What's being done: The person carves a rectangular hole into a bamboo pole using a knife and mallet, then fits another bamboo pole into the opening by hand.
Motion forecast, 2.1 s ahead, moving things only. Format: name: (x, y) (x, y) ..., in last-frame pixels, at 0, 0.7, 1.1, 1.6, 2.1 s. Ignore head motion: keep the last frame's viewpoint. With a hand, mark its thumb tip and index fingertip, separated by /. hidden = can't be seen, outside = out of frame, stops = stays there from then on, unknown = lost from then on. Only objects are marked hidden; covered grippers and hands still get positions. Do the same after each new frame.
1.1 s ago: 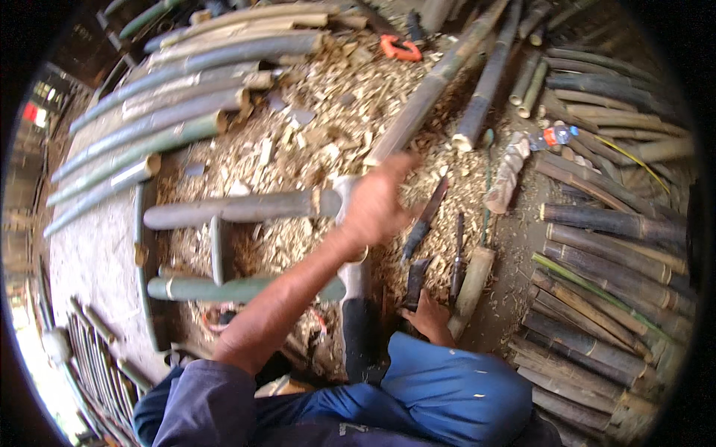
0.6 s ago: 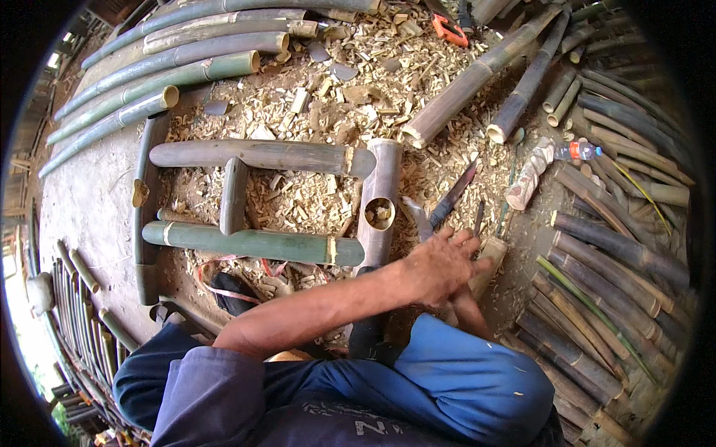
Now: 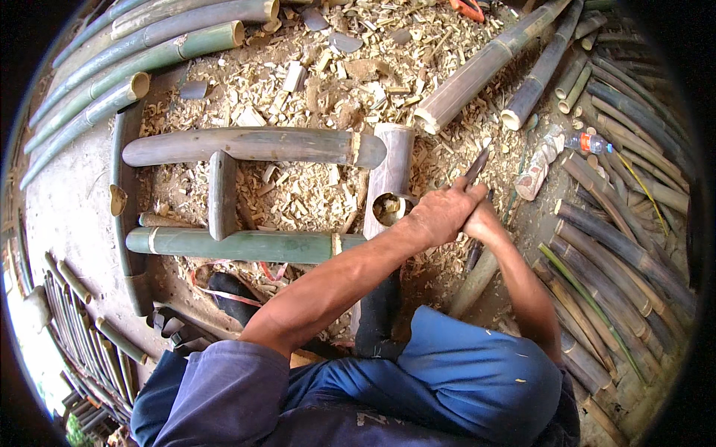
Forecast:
curved carving knife with black handle: (413, 203) (412, 221) (412, 231) (410, 221) (405, 236)
left hand: (450, 223)/(476, 194) (427, 188)/(401, 133) (452, 246)/(466, 180) (449, 234)/(459, 176) (429, 263)/(460, 219)
right hand: (449, 209)/(452, 200) (418, 180)/(420, 176) (450, 236)/(447, 224) (446, 228)/(437, 208) (421, 258)/(412, 237)

